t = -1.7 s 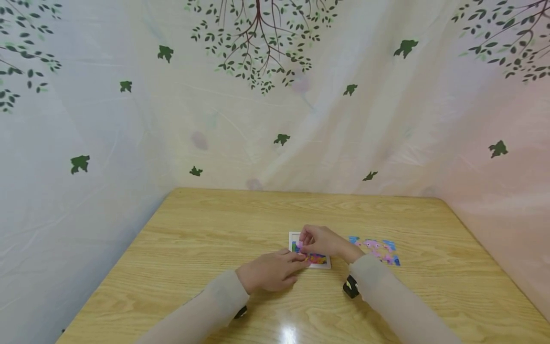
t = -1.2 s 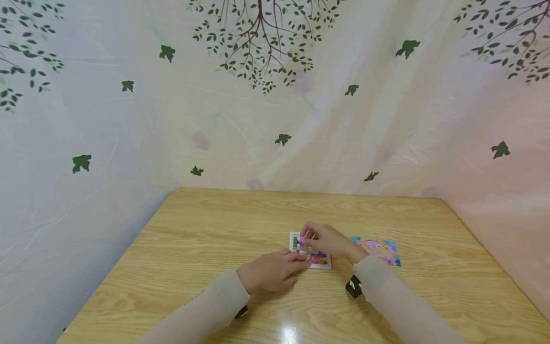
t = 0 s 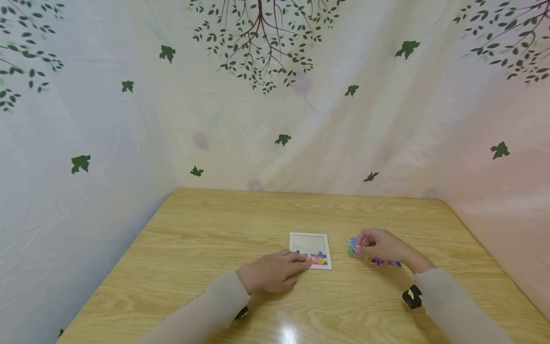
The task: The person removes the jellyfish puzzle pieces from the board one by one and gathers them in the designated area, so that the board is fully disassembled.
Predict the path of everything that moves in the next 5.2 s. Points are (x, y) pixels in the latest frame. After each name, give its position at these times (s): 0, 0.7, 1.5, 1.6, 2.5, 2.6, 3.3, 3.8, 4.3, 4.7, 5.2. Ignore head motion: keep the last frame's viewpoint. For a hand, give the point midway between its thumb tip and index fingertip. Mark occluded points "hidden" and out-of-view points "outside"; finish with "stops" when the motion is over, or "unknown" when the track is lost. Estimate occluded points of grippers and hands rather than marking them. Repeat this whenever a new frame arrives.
blue and orange corner puzzle piece: (321, 259) (321, 259) (321, 259) (321, 259) (322, 258) (322, 258) (323, 256) (327, 254) (358, 258) (385, 266) (401, 272)
right hand: (357, 249) (358, 253) (346, 249) (342, 250) (322, 257) (322, 257) (323, 256) (327, 253) (358, 256) (386, 264) (401, 270)

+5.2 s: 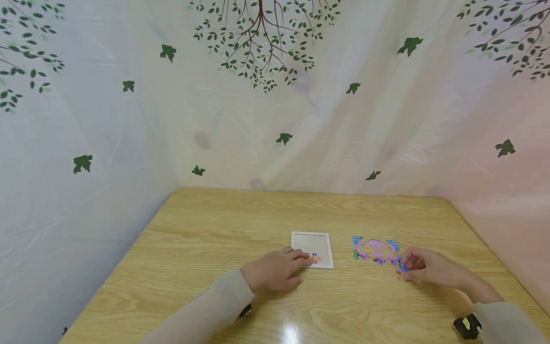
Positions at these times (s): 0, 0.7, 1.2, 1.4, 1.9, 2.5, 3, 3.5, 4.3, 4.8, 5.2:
pink and orange edge puzzle piece: (315, 258) (315, 258) (315, 258) (315, 258) (315, 258) (311, 258) (310, 258) (311, 257) (317, 255) (346, 259) (373, 270)
right hand: (404, 270) (399, 272) (397, 266) (388, 262) (351, 256) (318, 257) (315, 259) (316, 259) (319, 255) (349, 258) (376, 267)

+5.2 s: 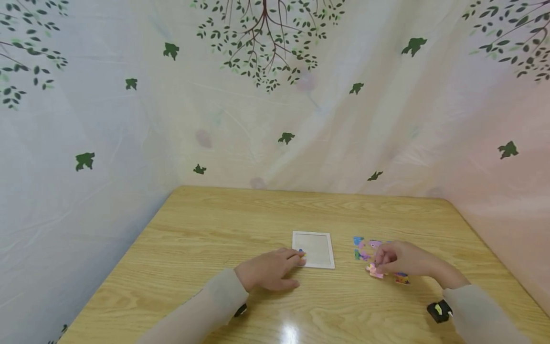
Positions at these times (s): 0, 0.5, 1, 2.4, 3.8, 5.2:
pink and orange edge puzzle piece: (375, 270) (380, 273) (382, 274) hidden (385, 275) (385, 275)
yellow and blue corner puzzle piece: (301, 254) (301, 254) (301, 254) (301, 254) (300, 258) (357, 260)
right hand: (377, 268) (383, 272) (384, 270) (318, 254) (303, 256) (354, 256)

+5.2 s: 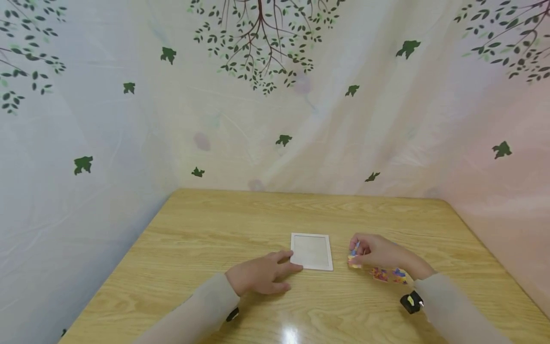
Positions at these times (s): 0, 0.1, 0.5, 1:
yellow and blue corner puzzle piece: (354, 261) (358, 265) (360, 270) (361, 270)
right hand: (351, 257) (355, 259) (360, 265) (359, 266)

